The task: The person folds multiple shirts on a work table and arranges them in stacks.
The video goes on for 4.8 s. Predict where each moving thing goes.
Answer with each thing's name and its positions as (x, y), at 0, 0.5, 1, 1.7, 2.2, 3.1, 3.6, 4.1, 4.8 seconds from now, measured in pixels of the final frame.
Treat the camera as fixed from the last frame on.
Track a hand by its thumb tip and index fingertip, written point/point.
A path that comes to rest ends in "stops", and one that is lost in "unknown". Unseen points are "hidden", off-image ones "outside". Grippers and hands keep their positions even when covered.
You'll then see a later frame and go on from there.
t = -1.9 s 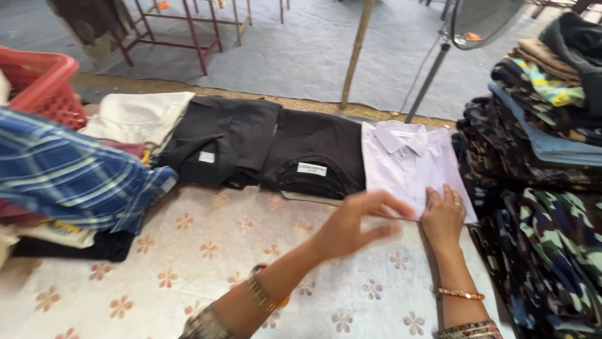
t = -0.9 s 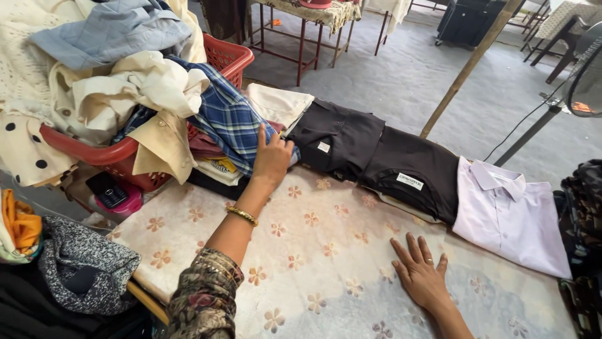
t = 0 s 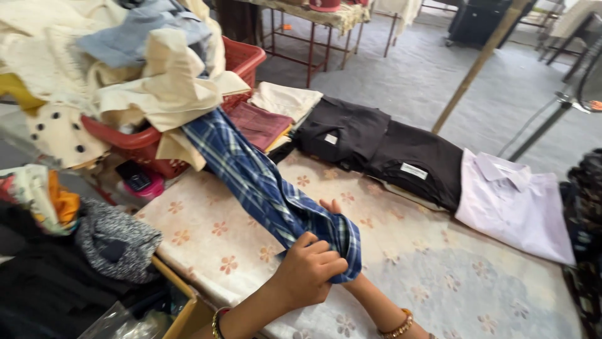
blue plaid shirt: (268, 193) (299, 198) (434, 273) (501, 307) (470, 254) (583, 256) (482, 208) (374, 224) (355, 219)
left hand: (330, 274)/(336, 272) (211, 100)/(195, 85) (191, 104)/(183, 89) (460, 270)/(472, 256) (400, 195)/(412, 191) (486, 114)/(478, 110) (329, 34)/(329, 21) (302, 187)/(303, 177) (264, 162)/(270, 174)
right hand: (325, 228)/(333, 201) (375, 256)/(379, 240) (522, 304)/(533, 288) (545, 325)/(557, 240) (482, 283)/(480, 258) unknown

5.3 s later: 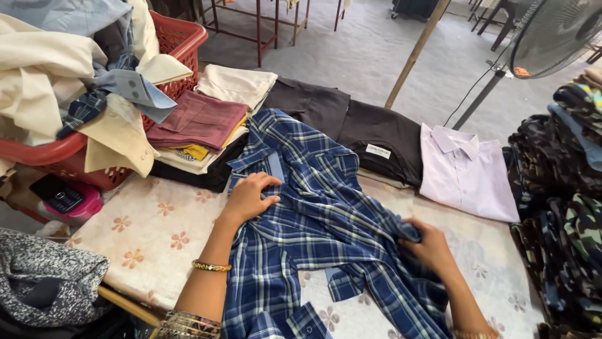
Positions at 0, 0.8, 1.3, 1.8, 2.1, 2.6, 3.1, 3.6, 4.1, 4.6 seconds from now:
blue plaid shirt: (320, 217) (322, 221) (318, 215) (338, 208) (341, 211) (340, 206) (347, 206) (379, 176) (370, 187) (370, 198)
left hand: (278, 198)/(278, 184) (288, 199)/(299, 177) (289, 200)/(298, 181) (289, 204)/(297, 182) (281, 201)/(288, 179) (242, 173)/(249, 147) (277, 133)/(278, 112) (298, 67)/(298, 62) (295, 179)/(298, 160) (275, 186)/(278, 169)
right hand: (399, 244)/(402, 220) (426, 127)/(433, 107) (344, 301)/(325, 296) (486, 246)/(491, 225) (421, 287)/(417, 265) (436, 244)/(430, 228) (432, 190)/(432, 175) (500, 156)/(506, 151) (453, 266)/(446, 242) (461, 282)/(455, 269)

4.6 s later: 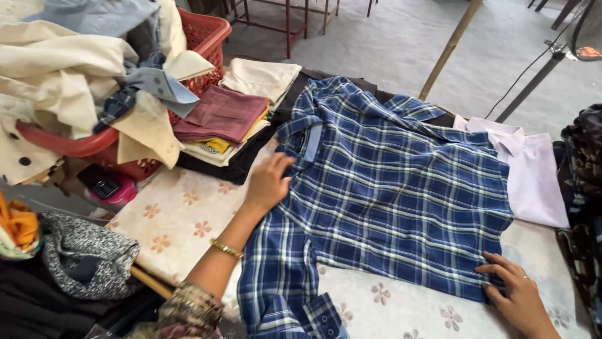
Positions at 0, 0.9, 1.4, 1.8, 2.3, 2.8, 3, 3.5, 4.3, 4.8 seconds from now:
blue plaid shirt: (386, 193) (366, 192) (363, 189) (363, 194) (363, 194) (362, 172) (364, 169) (371, 179) (367, 164) (363, 158)
left hand: (289, 179)/(292, 162) (243, 222)/(266, 218) (258, 206)/(256, 204) (249, 200)/(250, 187) (232, 205)/(239, 201) (257, 161)/(264, 156) (257, 172)/(265, 157) (270, 169)/(273, 166) (270, 167)/(270, 161) (263, 174)/(264, 151)
right hand: (485, 286)/(479, 271) (491, 309)/(476, 291) (504, 299)/(493, 281) (505, 302)/(495, 280) (520, 326)/(500, 299) (491, 241)/(497, 240) (489, 242)/(503, 228) (322, 335)/(322, 332) (471, 242)/(471, 206) (462, 268)/(467, 246)

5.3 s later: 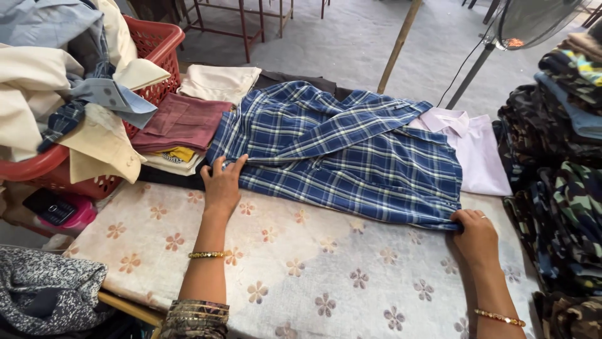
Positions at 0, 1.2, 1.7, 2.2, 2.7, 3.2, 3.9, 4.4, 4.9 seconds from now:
blue plaid shirt: (339, 155) (337, 188) (336, 191) (336, 192) (335, 194) (351, 185) (330, 190) (330, 193) (338, 194)
left hand: (231, 184)/(246, 156) (248, 197)/(242, 196) (239, 219)/(230, 201) (242, 202)/(234, 190) (291, 249)/(300, 222) (316, 267)/(326, 238) (230, 225)/(217, 198) (227, 228)/(217, 210) (216, 232)/(215, 214)
right hand: (458, 229)/(453, 219) (465, 233)/(476, 216) (485, 255)/(485, 236) (480, 246)/(486, 227) (433, 240)/(440, 212) (372, 269)/(366, 238) (472, 249)/(484, 220) (474, 265)/(477, 230) (497, 280)/(506, 252)

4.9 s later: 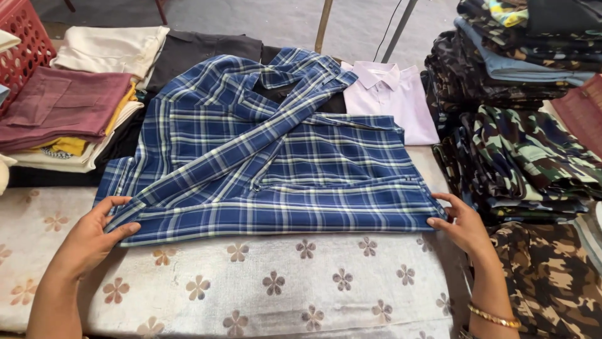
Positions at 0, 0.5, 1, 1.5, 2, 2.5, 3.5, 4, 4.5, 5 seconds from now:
blue plaid shirt: (273, 165) (263, 182) (266, 181) (272, 174) (272, 179) (273, 173) (273, 181) (270, 180) (272, 185) (271, 179)
left hand: (139, 227)/(136, 206) (149, 245)/(134, 220) (239, 241)/(241, 207) (321, 135)/(325, 130) (361, 124)/(362, 104) (239, 220)/(246, 180) (158, 218)/(169, 214) (144, 227)/(154, 229) (240, 183)/(241, 181) (277, 182)/(277, 163)
right hand: (424, 222)/(431, 196) (417, 246)/(423, 217) (361, 226)/(360, 197) (375, 210)/(381, 185) (372, 210)/(377, 185) (388, 218)/(390, 199) (446, 191)/(440, 184) (444, 220)/(438, 210) (373, 241)/(362, 207) (338, 239)/(335, 208)

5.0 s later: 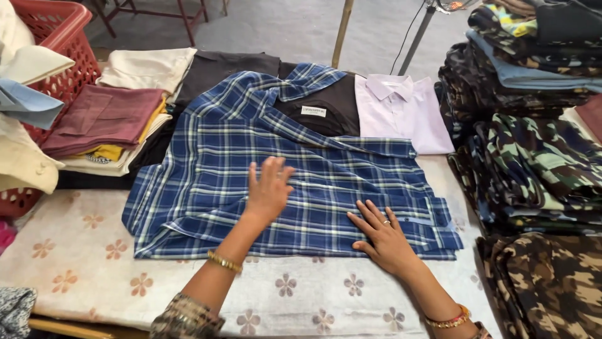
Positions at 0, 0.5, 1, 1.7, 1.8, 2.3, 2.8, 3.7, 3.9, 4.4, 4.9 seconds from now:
blue plaid shirt: (287, 184) (305, 189) (308, 179) (286, 219) (280, 221) (283, 211) (283, 211) (283, 211) (283, 210) stops
left hand: (292, 188)/(292, 169) (216, 243)/(207, 213) (167, 255)/(203, 224) (147, 289)/(184, 254) (213, 279)/(229, 236) (262, 208)/(255, 179) (236, 175)/(225, 152) (231, 162)/(221, 144) (213, 138)/(197, 122) (202, 135)/(202, 139) (199, 132)/(199, 138)
right hand: (351, 244)/(348, 213) (414, 243)/(416, 214) (439, 225)/(432, 211) (437, 291)/(420, 255) (402, 281)/(396, 241) (386, 208)/(393, 181) (399, 188)/(410, 170) (401, 185)/(414, 166) (402, 180)/(419, 155) (416, 164)/(415, 164) (418, 167)/(417, 164)

